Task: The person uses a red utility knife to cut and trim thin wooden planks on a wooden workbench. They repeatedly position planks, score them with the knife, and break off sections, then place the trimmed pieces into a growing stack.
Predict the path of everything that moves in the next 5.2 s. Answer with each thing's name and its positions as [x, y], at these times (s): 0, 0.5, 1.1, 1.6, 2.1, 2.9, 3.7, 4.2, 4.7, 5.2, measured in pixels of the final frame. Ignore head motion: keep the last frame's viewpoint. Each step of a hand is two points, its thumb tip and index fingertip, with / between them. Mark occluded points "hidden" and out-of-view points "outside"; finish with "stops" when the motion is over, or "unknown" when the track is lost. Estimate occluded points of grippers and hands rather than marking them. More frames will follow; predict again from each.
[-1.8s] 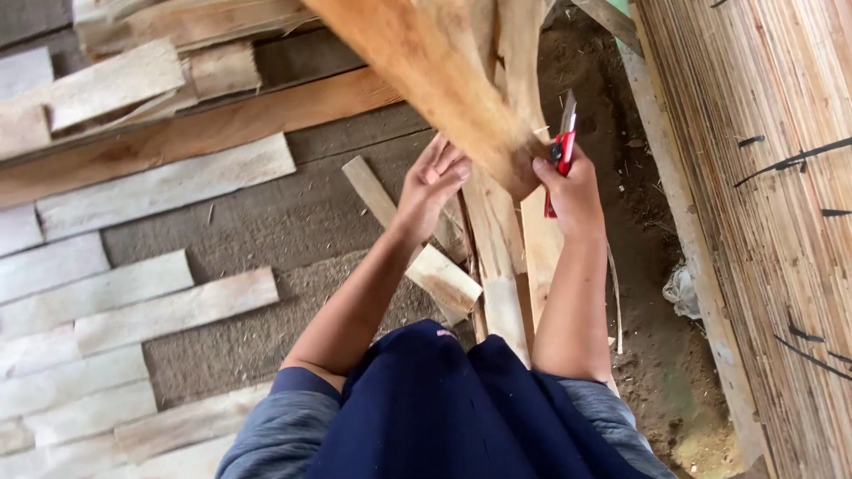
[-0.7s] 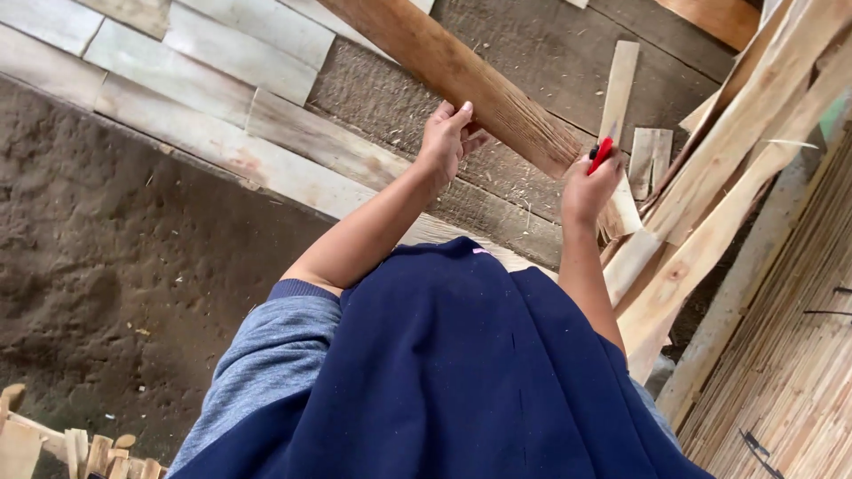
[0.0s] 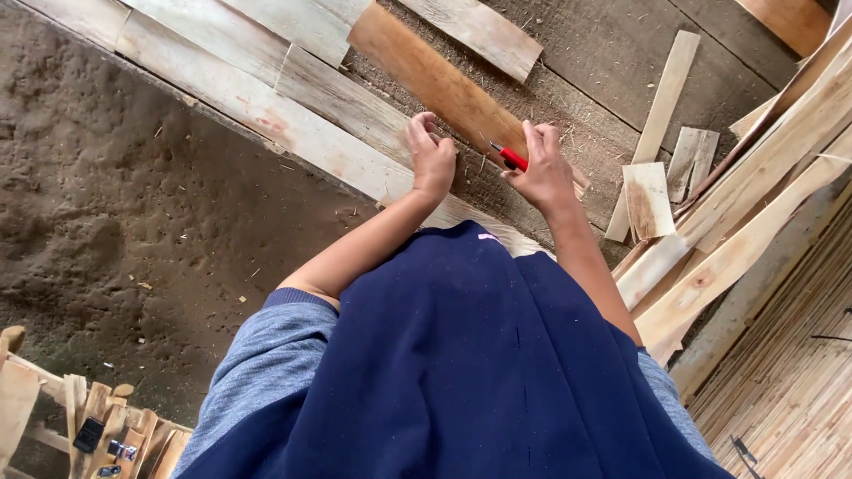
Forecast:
red utility knife: [511, 158] [502, 167] [500, 166] [501, 165] [493, 168] [460, 170] [458, 160] [477, 160] [493, 153] [498, 151]
orange-brown veneer plank: [459, 96] [458, 117] [456, 115] [455, 113] [455, 116] stops
left hand: [443, 145]/[435, 118] [451, 134]/[438, 95] [447, 133]/[435, 94] [444, 128]/[434, 92] [430, 132]/[418, 96] [418, 150]/[396, 110] [422, 147]/[391, 106] [424, 144]/[396, 104] [432, 122]/[417, 83] [432, 123]/[417, 83]
right hand: [501, 183]/[524, 125] [503, 192]/[516, 133] [498, 188]/[513, 130] [506, 185]/[513, 128] [500, 181]/[493, 165] [448, 183]/[459, 168] [447, 174]/[457, 169] [476, 170]/[480, 161] [485, 171]/[503, 135] [485, 170]/[501, 137]

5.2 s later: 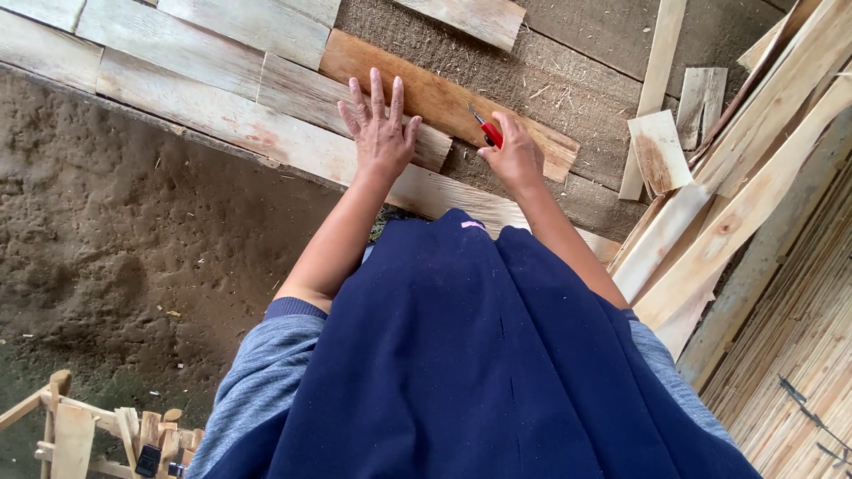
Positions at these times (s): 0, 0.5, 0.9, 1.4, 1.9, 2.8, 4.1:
red utility knife: [490, 132] [489, 129] [490, 131] [510, 135] [617, 182] [683, 206] [735, 245]
orange-brown veneer plank: [447, 105] [448, 105] [449, 104] [458, 109] [473, 112] [484, 118] [484, 118]
left hand: [418, 115]/[397, 76] [419, 116]/[397, 76] [420, 116]/[398, 76] [448, 118]/[437, 74] [557, 179]/[580, 152] [644, 199]/[655, 182] [666, 239]/[669, 237]
right hand: [480, 154]/[492, 117] [482, 152]/[492, 117] [481, 154]/[497, 112] [508, 147]/[513, 130] [613, 195]/[630, 181] [672, 203]/[690, 209] [712, 241]/[759, 246]

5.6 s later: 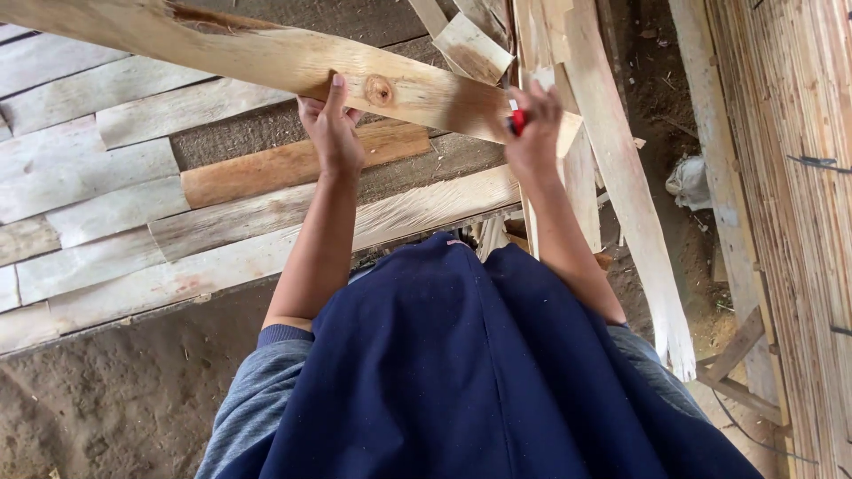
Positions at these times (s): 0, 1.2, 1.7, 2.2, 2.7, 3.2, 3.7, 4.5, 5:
red utility knife: [516, 120] [410, 45] [533, 28] [486, 109] [449, 119] [442, 117] [468, 114] [463, 107] [516, 146]
long pale veneer plank with knot: [293, 64] [302, 27] outside [485, 68] [454, 78] [450, 76] [455, 65] [455, 53] [450, 48]
narrow straight wooden slat: [433, 20] [433, 20] [433, 20] [433, 20] [433, 20] [433, 20] [433, 20] [432, 24] [460, 104]
left hand: [338, 78]/[320, 72] [275, 71]/[247, 34] [333, 95]/[344, 61] [396, 132]/[369, 66] [341, 140]/[343, 77] [376, 139]/[349, 79] [379, 120]/[361, 67] [381, 116]/[364, 63] [379, 108]/[361, 56]
right hand: [505, 120]/[515, 92] [369, 61]/[374, 48] [489, 7]/outside [476, 77]/[480, 78] [437, 92]/[441, 94] [428, 93]/[431, 98] [470, 128]/[472, 107] [458, 125]/[472, 109] [505, 166]/[523, 153]

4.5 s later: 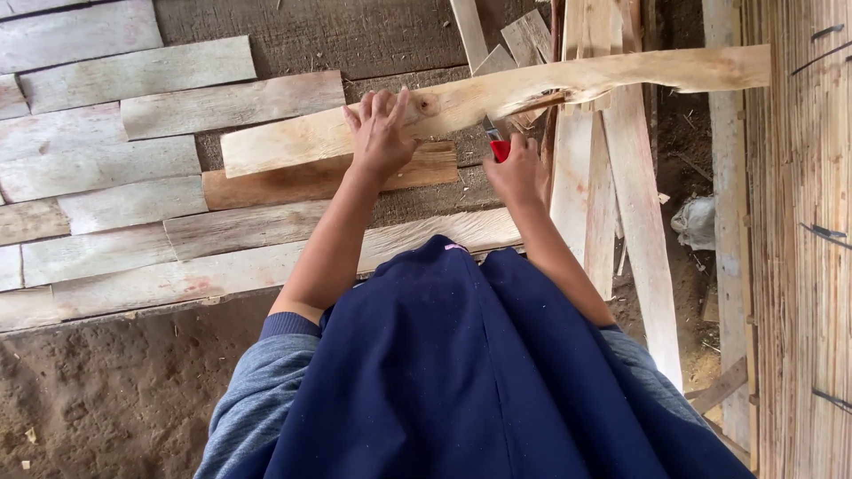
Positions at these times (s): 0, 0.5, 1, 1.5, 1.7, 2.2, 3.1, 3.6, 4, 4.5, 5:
red utility knife: [499, 148] [553, 204] [716, 311] [499, 194] [482, 184] [476, 181] [474, 181] [514, 137] [518, 108] [499, 111] [486, 127]
long pale veneer plank with knot: [499, 93] [495, 90] [501, 95] [513, 91] [516, 86] stops
narrow straight wooden slat: [479, 60] [501, 157] [625, 219] [473, 85] [478, 80] [474, 67] [469, 61] [471, 75] [470, 74] [467, 70] [464, 79]
left hand: [417, 147]/[407, 94] [417, 141]/[406, 88] [418, 145]/[402, 91] [443, 140]/[458, 108] [449, 137]/[455, 115] [453, 130]/[458, 95] [470, 137]/[465, 86] [468, 137]/[465, 86] [473, 141]/[467, 84] [476, 135]/[464, 81] [454, 130]/[463, 91]
right hand: [492, 165]/[508, 151] [539, 223]/[557, 211] [689, 329]/[710, 292] [491, 208]/[506, 162] [478, 197]/[489, 153] [476, 191]/[485, 147] [466, 192]/[480, 143] [504, 139]/[505, 148] [506, 105]/[502, 115] [494, 104]/[495, 110] [473, 103]/[480, 105]

